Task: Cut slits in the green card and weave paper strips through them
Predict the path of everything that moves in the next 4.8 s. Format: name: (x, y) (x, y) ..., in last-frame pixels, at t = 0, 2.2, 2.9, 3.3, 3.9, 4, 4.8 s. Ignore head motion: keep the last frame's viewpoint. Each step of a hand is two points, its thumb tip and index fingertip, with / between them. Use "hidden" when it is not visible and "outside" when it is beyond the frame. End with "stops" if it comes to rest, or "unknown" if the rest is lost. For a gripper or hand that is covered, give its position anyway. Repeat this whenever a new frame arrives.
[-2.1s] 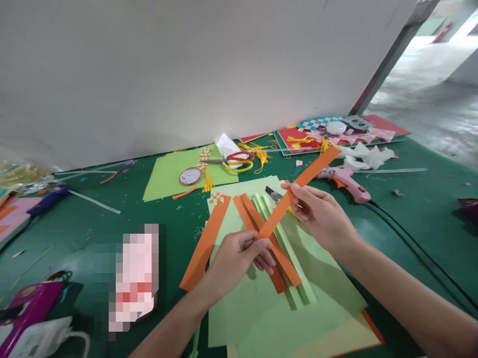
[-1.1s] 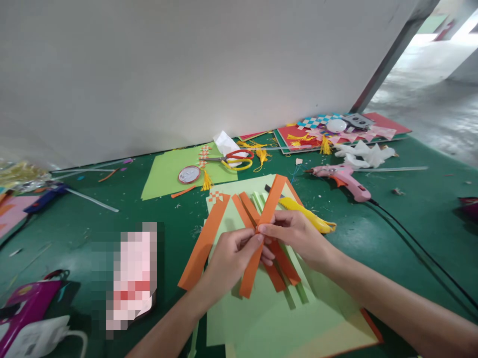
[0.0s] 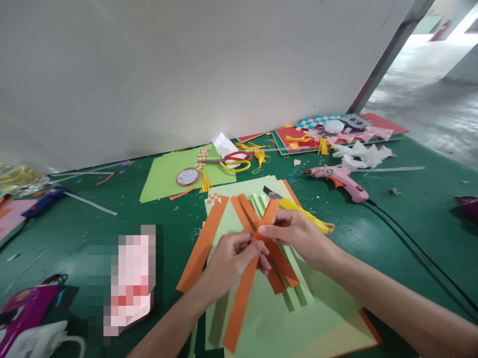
orange paper strip: (250, 268) (243, 272) (243, 296) (236, 294) (232, 288) stops
right hand: (258, 228)/(270, 240) (296, 252)/(298, 249) (263, 233)/(273, 246) (262, 233)/(273, 248) (267, 237)/(272, 240) (268, 243)/(276, 245) (279, 224)/(281, 224)

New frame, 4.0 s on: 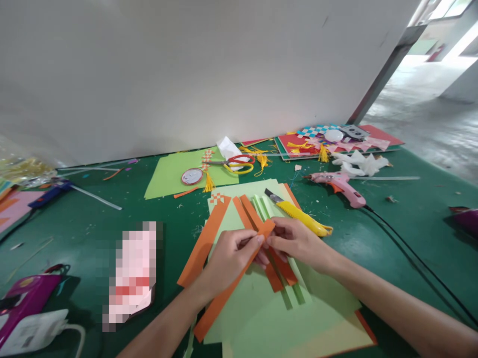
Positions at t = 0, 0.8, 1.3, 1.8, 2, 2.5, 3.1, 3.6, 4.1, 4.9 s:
orange paper strip: (234, 279) (231, 277) (266, 231) (290, 164) (279, 198) (266, 219) (261, 229) (249, 236) (243, 236) (233, 225)
orange paper strip: (271, 246) (271, 246) (271, 246) (271, 246) (262, 241) (252, 247) (252, 251) (252, 251) (252, 251) (227, 259)
orange paper strip: (256, 243) (256, 243) (256, 243) (256, 243) (253, 241) (244, 248) (245, 250) (245, 250) (245, 250) (224, 261)
left hand: (266, 236)/(265, 258) (267, 238)/(268, 258) (263, 232)/(260, 253) (295, 290)/(294, 244) (282, 265)/(282, 248) (267, 246)/(262, 258) (254, 233)/(258, 219) (246, 230)/(251, 222) (224, 219)/(225, 201) (231, 228)/(236, 205)
right hand: (269, 241)/(276, 243) (279, 222)/(282, 222) (319, 178)/(324, 186) (344, 168)/(324, 179) (295, 198)/(295, 207) (273, 240)/(287, 249) (266, 258)/(273, 269) (263, 274)/(267, 279) (259, 269)/(262, 266) (253, 299)/(240, 283)

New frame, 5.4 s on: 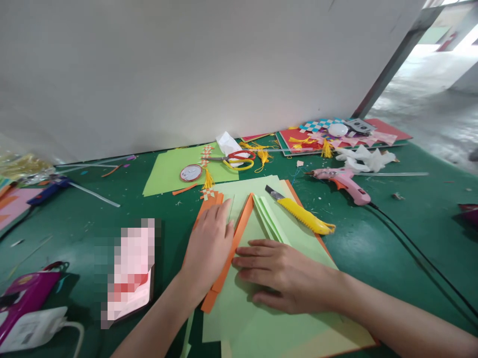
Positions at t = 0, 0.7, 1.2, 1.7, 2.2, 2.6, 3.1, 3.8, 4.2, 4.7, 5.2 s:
orange paper strip: (232, 222) (232, 222) (240, 241) (236, 241) (234, 247) (238, 246) (238, 254) (239, 247) stops
orange paper strip: (235, 248) (235, 248) (235, 248) (235, 248) (231, 253) (232, 256) (225, 254) (223, 250) stops
orange paper strip: (229, 255) (229, 255) (229, 255) (229, 255) (225, 263) (224, 266) (228, 254) (232, 244) stops
orange card with woven tip: (199, 234) (191, 239) (200, 237) (206, 236) (217, 237) (217, 235) (212, 234) stops
light green paper strip: (279, 233) (279, 233) (279, 233) (279, 233) (279, 233) (279, 233) (279, 233) (276, 243) (282, 245) (283, 242) (285, 240)
light green paper strips: (271, 233) (271, 233) (271, 233) (271, 233) (271, 233) (271, 233) (271, 233) (267, 242) (270, 242) (270, 238) (270, 236)
left hand: (228, 221)/(232, 200) (226, 219)/(240, 201) (215, 211)/(221, 197) (216, 219)/(218, 198) (217, 227)/(230, 210) (235, 228)/(248, 224) (245, 230)/(246, 222) (254, 243)/(260, 250) (269, 252)/(266, 253) (270, 248)/(268, 247) (274, 248)/(272, 247)
right hand: (253, 300)/(239, 281) (252, 298)/(239, 281) (253, 284)/(241, 273) (260, 256)/(240, 229) (257, 264)/(236, 244) (269, 239)/(250, 225) (275, 229)/(261, 225) (277, 235)/(263, 226) (278, 228)/(265, 227) (280, 231)/(265, 224) (282, 229)/(266, 222)

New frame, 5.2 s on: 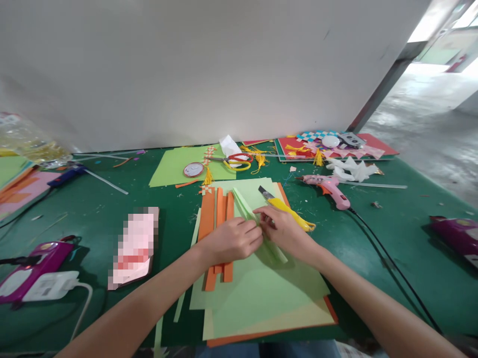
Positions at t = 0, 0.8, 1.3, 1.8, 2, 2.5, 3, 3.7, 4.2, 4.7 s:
light green paper strip: (261, 225) (258, 223) (255, 227) (247, 221) (244, 218) (241, 219) (244, 219) (238, 213) stops
light green paper strips: (253, 225) (253, 223) (221, 227) (214, 215) stops
yellow utility knife: (287, 211) (287, 211) (287, 211) (287, 211) (287, 211) hidden hidden (284, 211) (298, 257) (298, 257)
left hand: (256, 236)/(255, 237) (258, 235)/(259, 235) (214, 232)/(228, 234) (242, 227)/(243, 234) (249, 241)/(252, 241) (254, 246)/(256, 245) (259, 258)/(261, 251) (249, 238)/(249, 229) stops
right hand: (266, 223)/(253, 216) (270, 221)/(257, 212) (256, 227)/(250, 219) (248, 227)/(243, 222) (251, 222)/(241, 215) (245, 205)/(235, 197) (242, 191)/(236, 184) (280, 214)/(269, 203) (313, 268)/(278, 255) (312, 266)/(276, 254)

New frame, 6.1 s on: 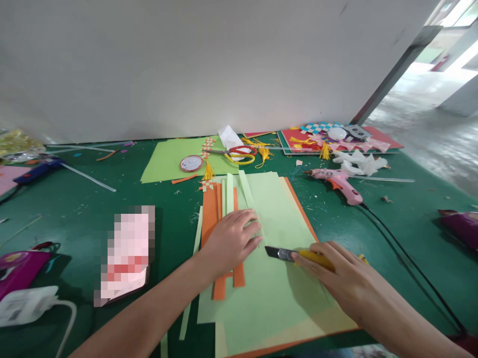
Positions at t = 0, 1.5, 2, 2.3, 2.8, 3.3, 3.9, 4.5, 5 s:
light green paper strip: (253, 214) (253, 214) (253, 213) (253, 213) (254, 213) (260, 220) (259, 225) (261, 230) (262, 242)
yellow utility knife: (313, 259) (302, 267) (295, 258) (292, 249) (290, 241) (297, 263) (294, 249) (294, 249) (297, 262)
left hand: (261, 237)/(261, 231) (262, 238)/(259, 233) (262, 239)/(260, 231) (261, 239)/(260, 229) (263, 238)/(262, 228) (276, 257)/(267, 233) (275, 260)/(260, 218) (278, 264)/(264, 227) (265, 240)/(259, 218)
right hand: (335, 273)/(294, 258) (304, 277)/(283, 258) (302, 264)/(282, 248) (296, 254)/(278, 240) (292, 247)/(275, 232) (301, 272)/(282, 251) (296, 256)/(279, 238) (294, 256)/(279, 238) (298, 271)/(281, 252)

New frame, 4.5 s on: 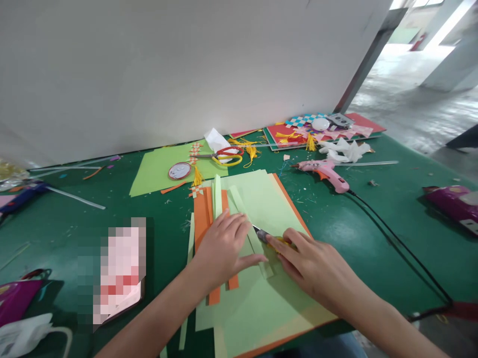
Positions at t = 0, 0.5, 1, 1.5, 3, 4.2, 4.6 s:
light green paper strip: (250, 231) (252, 243) (252, 244) (252, 245) (260, 263) (259, 263) (257, 260)
yellow utility knife: (283, 246) (287, 258) (285, 251) (278, 237) (277, 235) (285, 212) (291, 216)
left hand: (268, 263)/(253, 227) (255, 240)/(248, 218) (255, 241)/(245, 213) (255, 241)/(245, 213) (264, 259)/(249, 220) (262, 260)/(247, 226) (253, 242)/(247, 227)
right hand: (284, 253)/(268, 236) (289, 268)/(271, 251) (286, 260)/(270, 243) (279, 242)/(264, 229) (277, 242)/(264, 227) (280, 211)/(271, 199) (270, 306)/(256, 274)

